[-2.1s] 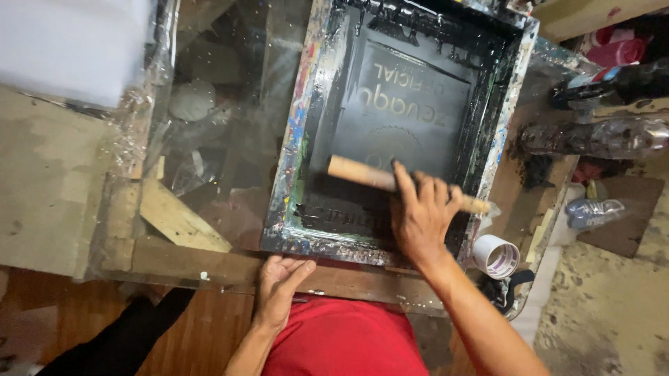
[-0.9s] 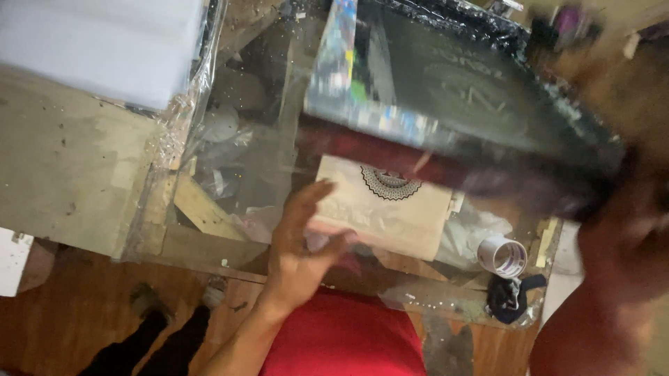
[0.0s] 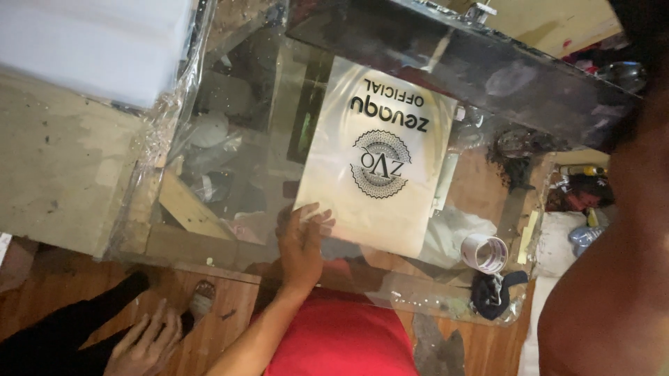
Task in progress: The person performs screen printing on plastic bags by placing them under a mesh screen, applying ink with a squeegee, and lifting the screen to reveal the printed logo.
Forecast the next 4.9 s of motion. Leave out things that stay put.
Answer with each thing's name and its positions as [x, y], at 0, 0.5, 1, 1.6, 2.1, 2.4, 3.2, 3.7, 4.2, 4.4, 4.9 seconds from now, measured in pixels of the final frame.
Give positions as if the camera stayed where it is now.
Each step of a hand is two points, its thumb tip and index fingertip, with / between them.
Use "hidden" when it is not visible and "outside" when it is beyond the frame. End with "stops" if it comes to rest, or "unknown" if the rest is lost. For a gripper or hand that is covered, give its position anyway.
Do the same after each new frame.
paint-stained screen printing frame: [438, 85] [435, 79] [411, 126] [394, 136] [384, 139] [380, 149] [387, 159] [390, 164] [402, 157] [409, 154] [404, 151]
wooden squeegee: hidden hidden [461, 212] [445, 147] [444, 26] [443, 20] [455, 15] stops
ink-soaked black rag: [514, 170] [514, 170] [514, 170] [514, 170] [514, 170] [514, 170] [514, 170] [548, 176] [398, 91] [375, 102] [369, 106]
clear plastic bag with logo: [376, 159] [261, 163] [186, 188] [186, 188] hidden hidden hidden hidden hidden hidden hidden
left hand: [315, 216]/[318, 204] [179, 240]/[154, 225] [328, 280]/[303, 245] [326, 261]/[310, 269] [316, 260]/[304, 274] [311, 277]/[300, 281] unknown

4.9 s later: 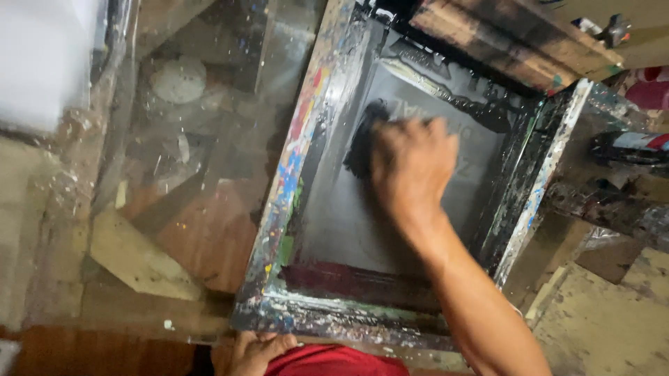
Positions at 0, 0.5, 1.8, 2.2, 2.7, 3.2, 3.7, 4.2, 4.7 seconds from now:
paint-stained screen printing frame: [406, 175] [405, 174] [403, 174] [404, 177] [399, 177] [398, 171] [404, 170] [405, 161] [403, 156]
ink-soaked black rag: [368, 141] [370, 138] [369, 143] [397, 100] [402, 115] [435, 122] [360, 165] [421, 151] [403, 219]
left hand: [295, 335]/[268, 359] [287, 335]/[268, 340] [288, 332]/[279, 334] [283, 334]/[280, 338] [283, 332]/[270, 327] [283, 334]/[279, 326] [289, 328]/[286, 315] [287, 316]/[271, 329] [285, 305]/[263, 322]
right hand: [374, 146]/[374, 132] [376, 137]/[377, 126] [381, 140]/[378, 128] [386, 120]/[386, 104] [416, 127]/[419, 112] [435, 122]/[439, 106] [382, 178]/[370, 174] [414, 163]/[405, 156] [400, 218]/[399, 209]

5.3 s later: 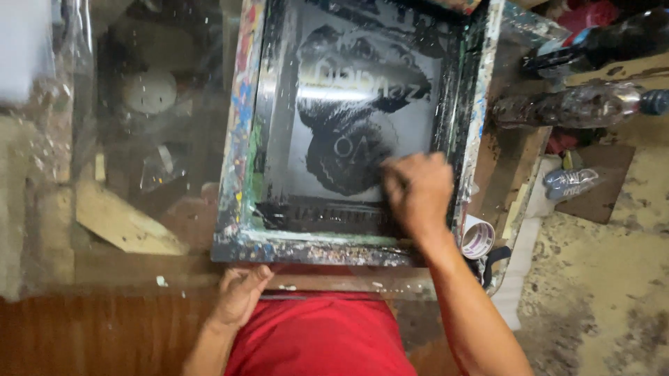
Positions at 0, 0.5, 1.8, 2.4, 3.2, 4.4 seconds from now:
ink-soaked black rag: [391, 175] [380, 179] [411, 162] [331, 176] [414, 77] [527, 150]
left hand: [266, 267]/[247, 285] [262, 268]/[247, 288] [266, 273]/[249, 291] [271, 270]/[241, 290] [262, 264]/[242, 283] [254, 267]/[240, 219]
right hand: [379, 172]/[377, 162] [384, 169]/[380, 169] [402, 161]/[403, 157] [335, 159]/[330, 152] [405, 80]/[407, 70] [552, 243]/[564, 226]

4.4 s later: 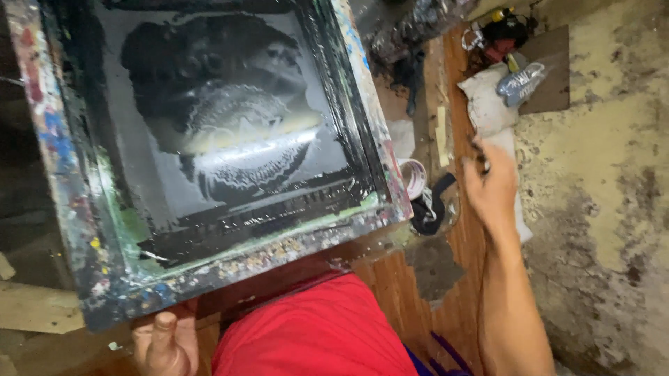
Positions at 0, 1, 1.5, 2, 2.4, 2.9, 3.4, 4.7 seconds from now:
paint-stained screen printing frame: [219, 120] [196, 209] [200, 164] [228, 121] [216, 119] [195, 133] [186, 130] [211, 121]
wooden squeegee: outside outside outside outside outside [272, 206] outside outside
left hand: [165, 312]/[143, 270] outside/[49, 306] [141, 308]/[155, 345] [209, 299]/[205, 329] [205, 291]/[196, 327] [196, 295]/[187, 348] [196, 295]/[181, 354] [214, 291]/[201, 322]
right hand: [467, 159]/[472, 137] [445, 205]/[444, 193] [481, 201]/[504, 191] outside outside [267, 213]/[247, 189] [201, 3]/outside [192, 29]/outside

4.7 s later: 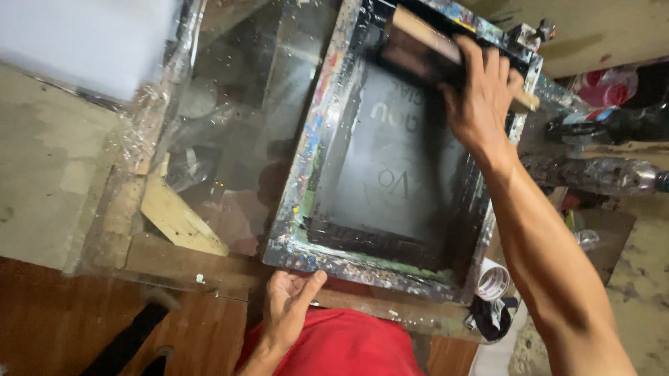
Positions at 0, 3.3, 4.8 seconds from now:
paint-stained screen printing frame: [402, 151] hidden [444, 120]
wooden squeegee: [458, 61] hidden [478, 222]
clear plastic bag with logo: hidden outside [98, 132]
left hand: [322, 275]/[295, 294] [39, 223]/outside [349, 245]/[323, 252]

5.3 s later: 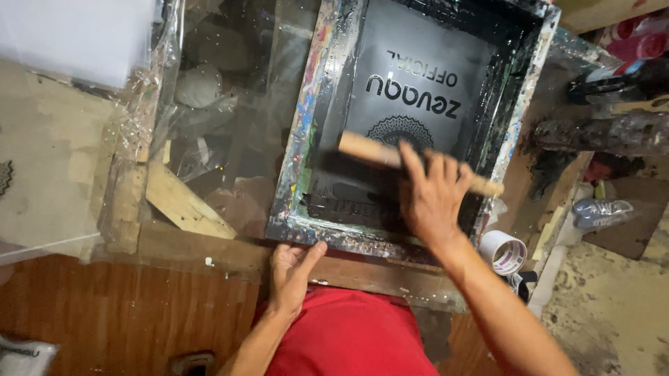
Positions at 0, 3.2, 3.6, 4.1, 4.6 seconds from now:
paint-stained screen printing frame: [413, 120] hidden [405, 136] [408, 127] [407, 128]
wooden squeegee: [418, 167] hidden [428, 235] [447, 54] [408, 203]
clear plastic bag with logo: hidden [185, 127] [160, 146] stops
left hand: [322, 246]/[311, 250] [167, 238]/[98, 221] [322, 279]/[296, 273] [323, 265]/[298, 264] [311, 244]/[305, 244]

